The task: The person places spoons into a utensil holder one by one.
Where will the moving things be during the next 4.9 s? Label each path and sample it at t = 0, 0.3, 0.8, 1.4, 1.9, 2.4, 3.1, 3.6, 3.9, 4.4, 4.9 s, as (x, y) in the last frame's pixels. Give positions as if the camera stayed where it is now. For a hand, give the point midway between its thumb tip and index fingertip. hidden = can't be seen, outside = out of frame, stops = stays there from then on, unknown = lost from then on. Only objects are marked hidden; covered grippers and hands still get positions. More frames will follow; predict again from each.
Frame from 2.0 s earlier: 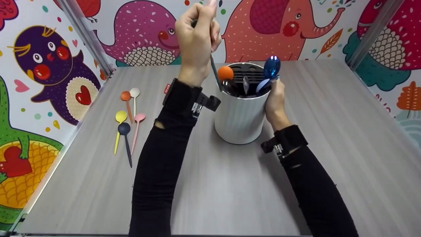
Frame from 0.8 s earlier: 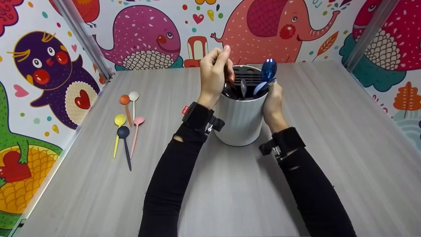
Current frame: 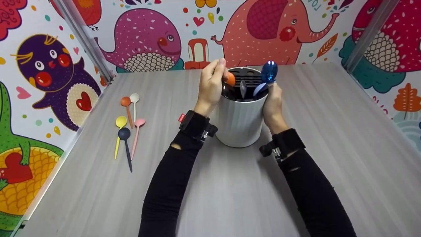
pink spoon: (137, 136) (137, 136) (137, 136) (137, 136) hidden hidden hidden (156, 112) (160, 107) (168, 98) (176, 88)
left hand: (224, 71) (223, 73) (220, 77) (189, 82) (159, 102) (148, 118) (147, 123) (157, 118) (160, 110) (176, 101) (181, 93)

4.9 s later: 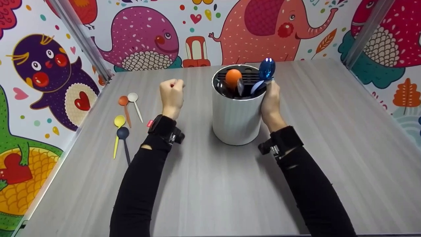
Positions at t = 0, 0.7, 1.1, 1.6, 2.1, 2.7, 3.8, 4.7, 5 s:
pink spoon: (172, 86) (188, 88) (185, 69) (193, 58) (206, 68) (212, 70) (223, 71) (221, 79) (221, 79)
left hand: (179, 91) (192, 68) (179, 42) (182, 32) (203, 50) (214, 63) (230, 62) (198, 63) (171, 66)

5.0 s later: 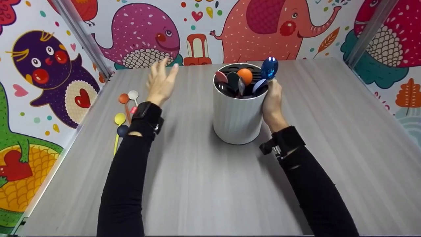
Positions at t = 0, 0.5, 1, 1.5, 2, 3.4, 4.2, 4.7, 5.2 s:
yellow spoon: (117, 134) hidden hidden hidden hidden (138, 106) (164, 87) (188, 88) (196, 71)
left hand: (171, 64) (139, 85) unknown

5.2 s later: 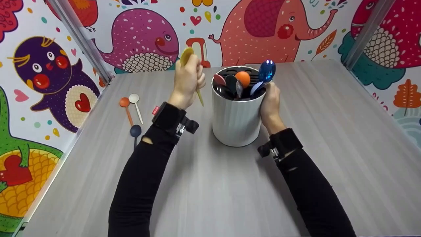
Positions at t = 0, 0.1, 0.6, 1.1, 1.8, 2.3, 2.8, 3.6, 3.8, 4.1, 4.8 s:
yellow spoon: (193, 74) (193, 67) (199, 54) (210, 59) (212, 62) (220, 69) (217, 78) (223, 81) (222, 80) (231, 81) (231, 81)
left hand: (198, 67) (198, 61) (201, 49) (215, 59) (217, 67) (224, 74) (228, 80) (225, 81) (217, 78) (194, 72) (149, 62)

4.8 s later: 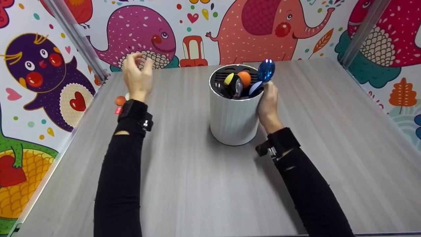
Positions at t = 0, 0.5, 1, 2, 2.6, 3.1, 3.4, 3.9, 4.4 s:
navy blue spoon: (132, 145) (132, 145) (132, 145) hidden hidden hidden hidden (170, 93) (181, 83)
left hand: (146, 60) (130, 75) (129, 100) (138, 128) (136, 122) (150, 118) (163, 112) (172, 101) (185, 90)

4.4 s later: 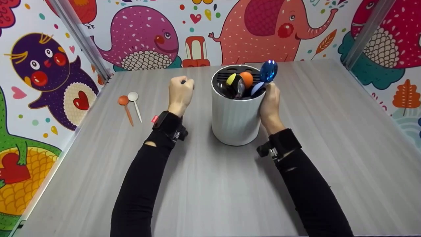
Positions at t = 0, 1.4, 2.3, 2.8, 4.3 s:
navy blue spoon: (183, 83) (194, 75) (206, 71) (221, 79) (226, 80)
left hand: (187, 90) (187, 55) (198, 55) (218, 71) (225, 77)

